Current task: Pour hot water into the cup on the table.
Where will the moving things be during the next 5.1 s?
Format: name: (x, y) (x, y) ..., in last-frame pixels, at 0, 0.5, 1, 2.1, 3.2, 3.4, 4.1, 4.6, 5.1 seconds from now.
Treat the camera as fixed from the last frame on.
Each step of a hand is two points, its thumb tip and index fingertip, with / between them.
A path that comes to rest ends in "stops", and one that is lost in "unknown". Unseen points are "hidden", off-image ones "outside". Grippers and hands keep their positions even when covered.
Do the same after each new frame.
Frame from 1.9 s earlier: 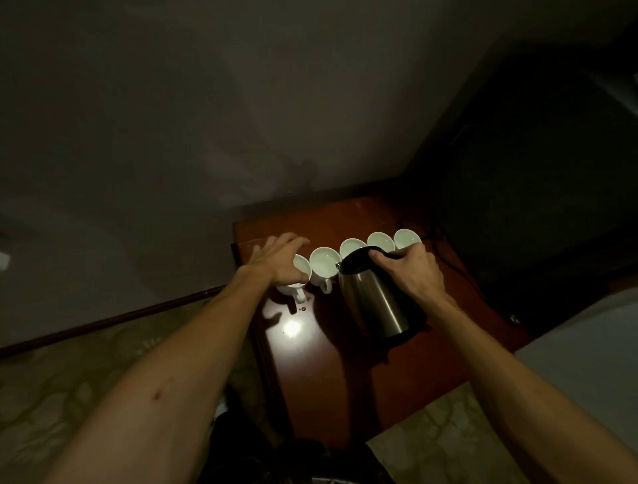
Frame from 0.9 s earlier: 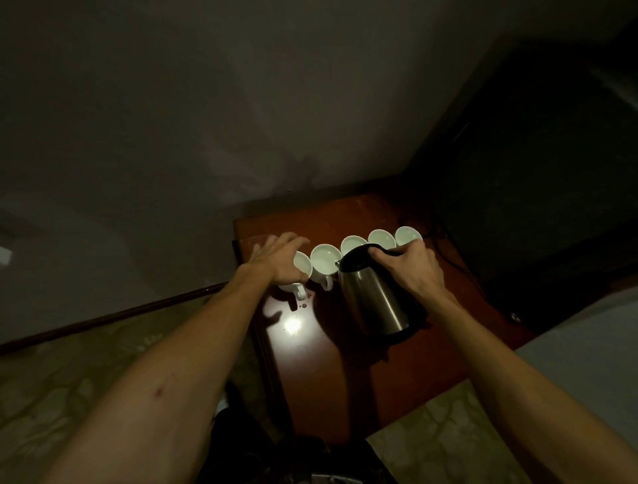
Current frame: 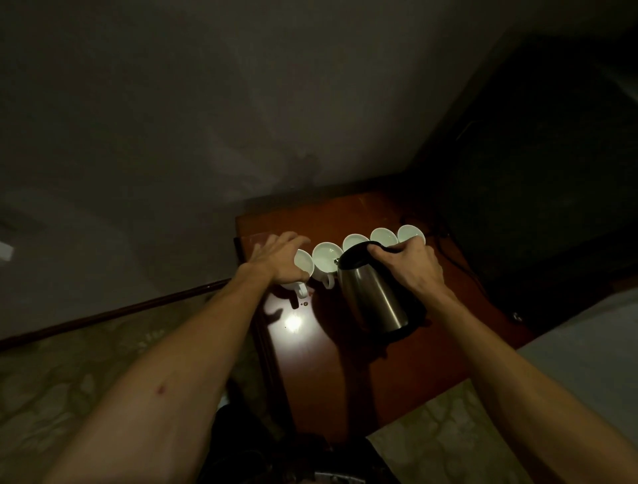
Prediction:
stainless steel kettle with black lid and handle: (378, 289) (377, 291) (355, 299) (333, 327) (335, 298) (336, 297) (340, 298) stops
left hand: (308, 277)/(309, 237) (310, 279)/(308, 239) (302, 285)/(307, 245) (281, 295)/(298, 249) (281, 276)/(295, 235) (283, 274)/(295, 233) (283, 273)/(296, 232) (279, 275)/(292, 234) (274, 277)/(286, 235)
right hand: (368, 245)/(383, 258) (373, 248)/(385, 257) (373, 271)/(382, 264) (340, 284)/(357, 287) (337, 253)/(357, 265) (340, 253)/(357, 264) (343, 251)/(361, 261) (338, 250)/(356, 260) (334, 250)/(358, 261)

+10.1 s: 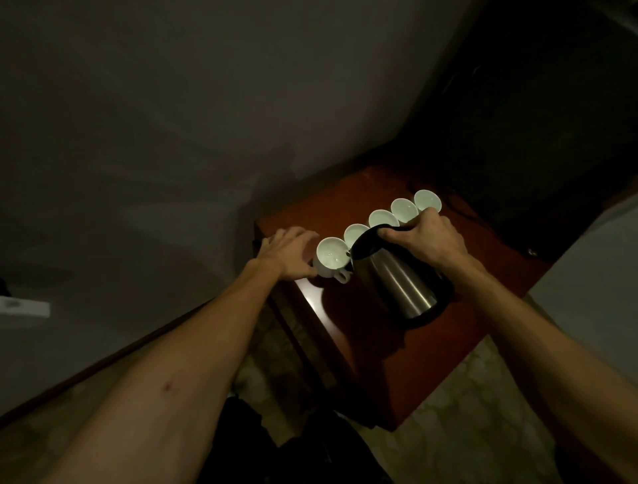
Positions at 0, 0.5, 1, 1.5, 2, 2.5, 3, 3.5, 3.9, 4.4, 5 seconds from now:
right hand: (379, 229)/(398, 238) (378, 230)/(398, 237) (377, 226)/(397, 236) (375, 227)/(395, 235) (377, 227)/(396, 235) (376, 226)/(397, 233) (375, 226)/(398, 233) (375, 222)/(399, 227) (375, 224)/(397, 234) (373, 224)/(395, 231) (370, 219)/(396, 227)

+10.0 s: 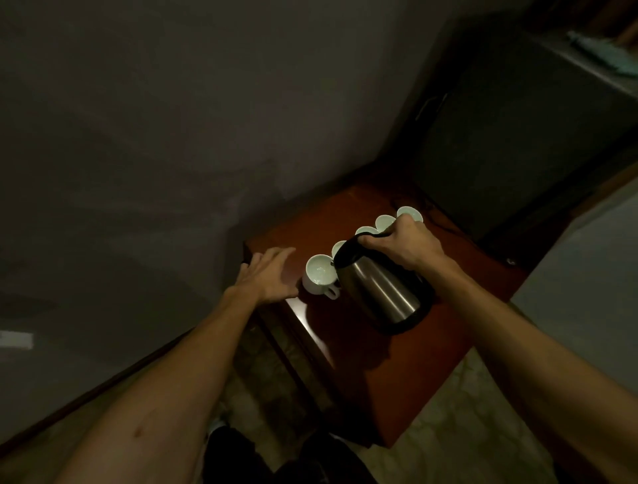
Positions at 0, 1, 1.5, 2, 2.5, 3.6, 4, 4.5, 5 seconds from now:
right hand: (357, 237)/(381, 240) (359, 239)/(384, 244) (358, 236)/(384, 238) (360, 236)/(386, 235) (361, 237)/(384, 240) (359, 239)/(383, 241) (354, 237)/(382, 238) (356, 234)/(386, 225) (358, 236)/(386, 235)

